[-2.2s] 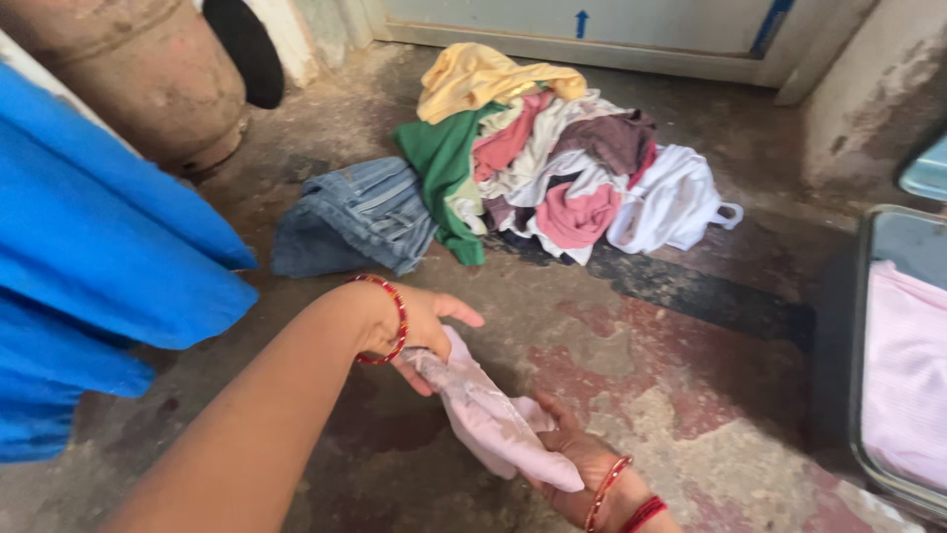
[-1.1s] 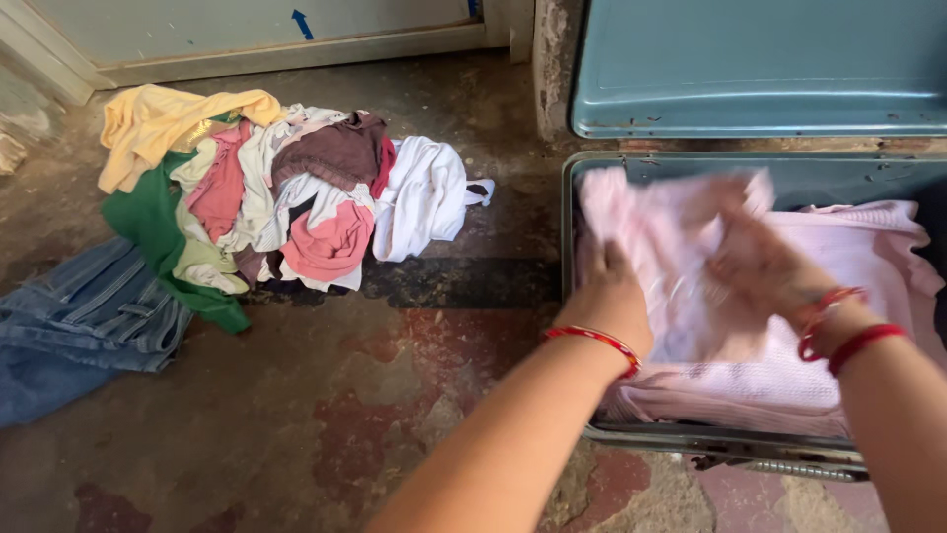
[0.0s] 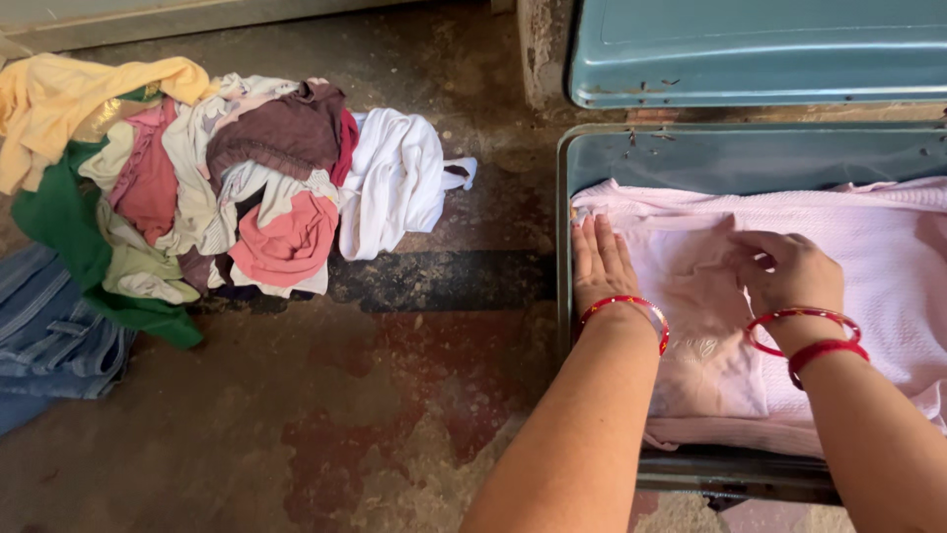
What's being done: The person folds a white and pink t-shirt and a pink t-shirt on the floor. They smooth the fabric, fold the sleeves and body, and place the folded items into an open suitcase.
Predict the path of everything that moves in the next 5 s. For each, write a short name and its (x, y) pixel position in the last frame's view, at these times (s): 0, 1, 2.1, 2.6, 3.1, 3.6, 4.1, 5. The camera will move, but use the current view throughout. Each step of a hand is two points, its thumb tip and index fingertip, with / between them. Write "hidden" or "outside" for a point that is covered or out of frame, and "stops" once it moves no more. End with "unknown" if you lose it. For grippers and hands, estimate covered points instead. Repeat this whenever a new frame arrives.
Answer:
folded light pink t-shirt: (695, 318) (686, 320) (690, 264) stops
white t-shirt with pink sleeves: (283, 232) (283, 232) (283, 232) (283, 232) (235, 235) (265, 294) (95, 374) outside
left hand: (629, 295)/(617, 234) (654, 283)/(630, 216) (267, 302)/(258, 248) (297, 308)/(284, 266) (285, 252)/(306, 238) (299, 380)/(303, 353) (181, 450)/(137, 346) outside
right hand: (735, 255)/(737, 240) (664, 254)/(674, 215) (304, 271)/(320, 253) (312, 224)/(317, 214) (251, 344)/(255, 340) (314, 278)/(297, 299) (119, 401)/(136, 363) outside/(24, 325)

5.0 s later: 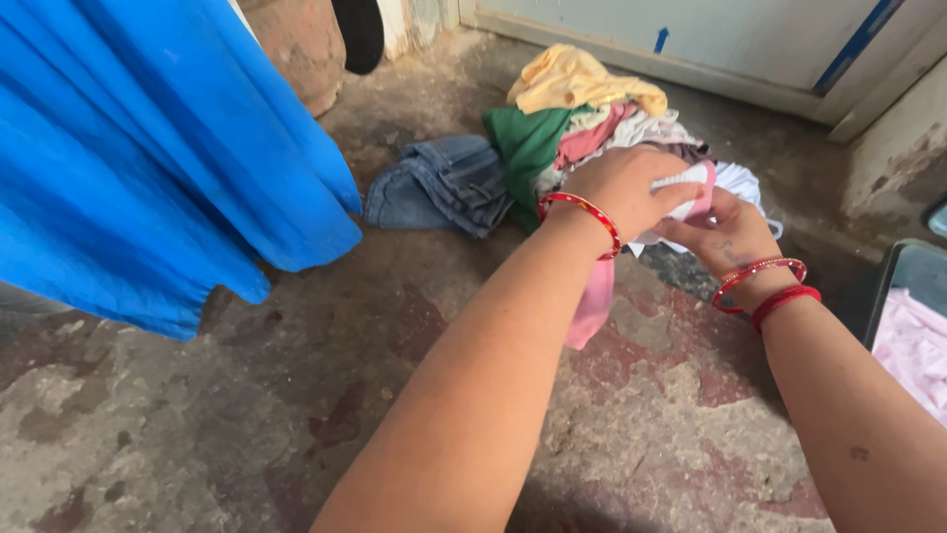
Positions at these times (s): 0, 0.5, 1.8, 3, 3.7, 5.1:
white t-shirt with pink sleeves: (644, 222) (635, 237) (722, 366) (777, 322) (808, 334) (785, 324)
left hand: (702, 188)/(691, 172) (630, 137)/(620, 126) (680, 302)/(629, 250) (698, 151)/(696, 140) (839, 126)/(812, 107) (831, 117)/(809, 37)
right hand: (662, 232)/(668, 206) (720, 227)/(719, 212) (823, 311)/(783, 289) (931, 214)/(905, 208) outside outside

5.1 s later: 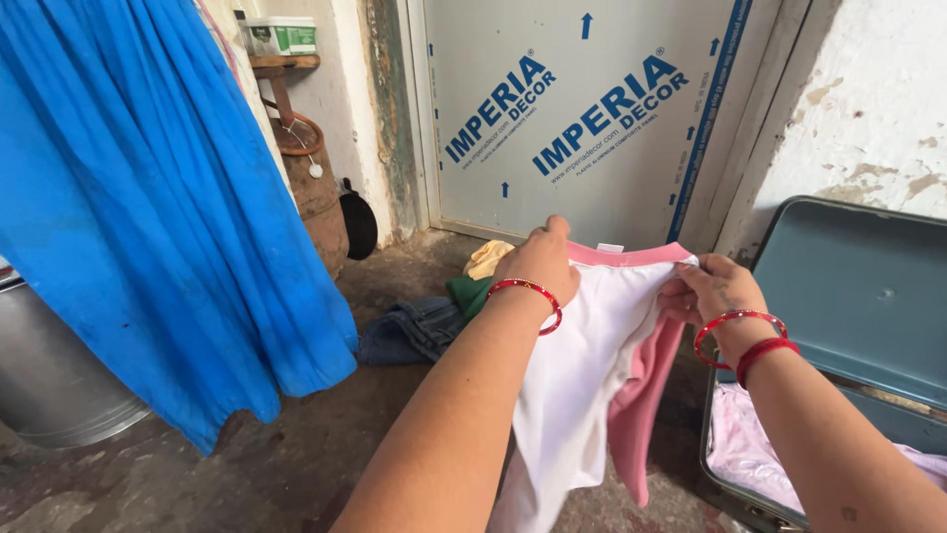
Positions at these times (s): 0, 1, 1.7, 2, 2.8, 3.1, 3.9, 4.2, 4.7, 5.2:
white t-shirt with pink sleeves: (592, 370) (595, 351) (586, 375) (576, 340) (599, 377) (599, 377) (573, 341) (570, 310) (582, 315) (549, 364)
left hand: (567, 268)/(555, 240) (533, 255)/(520, 255) (579, 219)/(581, 227) (613, 238)/(592, 220) (534, 245)/(518, 254) (497, 250)/(498, 251) (425, 220)/(422, 232) (435, 194)/(436, 201) (453, 174)/(457, 173) (455, 194)/(456, 191)
right hand: (684, 264)/(675, 271) (699, 239)/(685, 244) (648, 266)/(632, 265) (612, 338)/(608, 298) (651, 329)/(654, 328) (637, 364)/(655, 339) (704, 304)/(706, 293) (718, 292)/(713, 297) (759, 292)/(747, 301) (656, 350)/(642, 347)

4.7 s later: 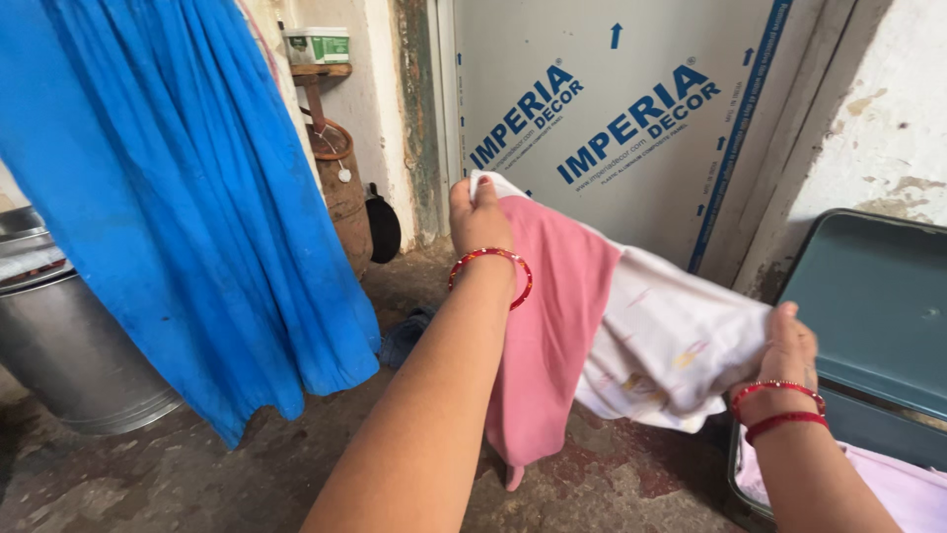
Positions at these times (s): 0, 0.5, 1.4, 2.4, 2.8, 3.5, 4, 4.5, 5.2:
white t-shirt with pink sleeves: (607, 323) (573, 371) (594, 363) (585, 315) (599, 317) (578, 211) (538, 373) (548, 442) (549, 449)
left hand: (484, 181)/(488, 180) (484, 201)/(485, 197) (456, 237)/(445, 226) (435, 256)/(451, 202) (432, 222)/(444, 211) (451, 165)/(465, 154) (435, 392)/(452, 381) (435, 486)/(453, 482) (460, 456)/(465, 464)
right hand: (790, 306)/(777, 315) (681, 362)/(666, 358) (749, 299)/(754, 283) (793, 252)/(781, 247) (811, 239)/(809, 230) (764, 224)/(761, 215) (676, 416)/(665, 409) (684, 527)/(674, 528) outside

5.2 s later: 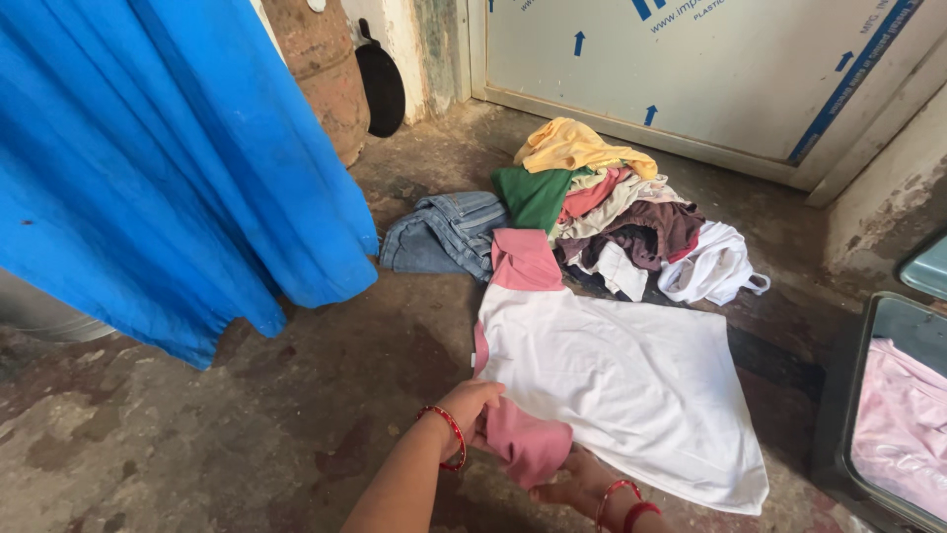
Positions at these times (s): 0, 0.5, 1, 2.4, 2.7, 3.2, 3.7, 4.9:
white t-shirt with pink sleeves: (604, 378) (594, 375) (579, 370) (600, 405) (597, 410) (597, 407) (611, 400) (613, 397)
left hand: (495, 388)/(500, 393) (499, 427)/(490, 412) (488, 422)/(488, 407) (477, 522)/(466, 504) (489, 460)/(463, 460) (520, 366)/(501, 334) (520, 373)/(502, 337) (525, 372)/(500, 334)
right hand: (534, 494)/(536, 465) (517, 451)/(513, 443) (512, 437)/(500, 454) (769, 481)/(800, 481) (750, 455)/(770, 439) (673, 379)/(681, 352) (724, 327)/(742, 321) (654, 324)/(659, 318)

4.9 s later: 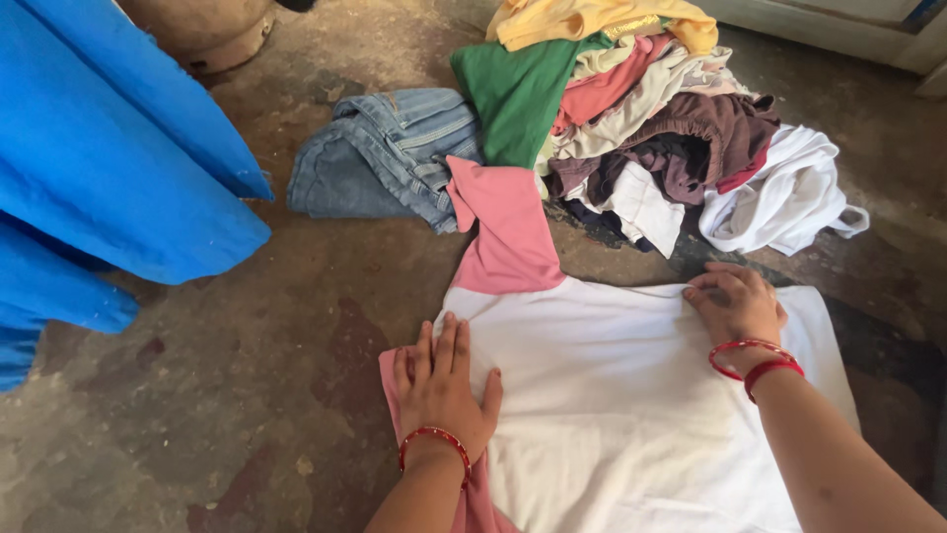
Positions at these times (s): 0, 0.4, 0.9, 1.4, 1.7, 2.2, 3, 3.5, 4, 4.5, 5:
white t-shirt with pink sleeves: (621, 407) (610, 387) (620, 394) (615, 400) (604, 411) (615, 402) (618, 416) (614, 408) (623, 410) (626, 408) (633, 408)
left hand: (494, 375)/(459, 317) (467, 264)/(437, 249) (476, 256)/(458, 247) (515, 312)/(496, 273) (526, 326)/(506, 281) (552, 364)/(546, 309) (551, 369)/(539, 316) (479, 323)/(465, 291) (448, 326)/(427, 324) (470, 303)/(449, 295) (451, 344)/(410, 357)
right hand: (688, 297)/(694, 286) (747, 285)/(742, 259) (753, 292)/(770, 265) (666, 358)/(679, 313) (678, 360)/(692, 317) (665, 458)/(680, 398) (663, 434)/(694, 373) (663, 425)/(691, 374) (668, 424)/(694, 371) stops

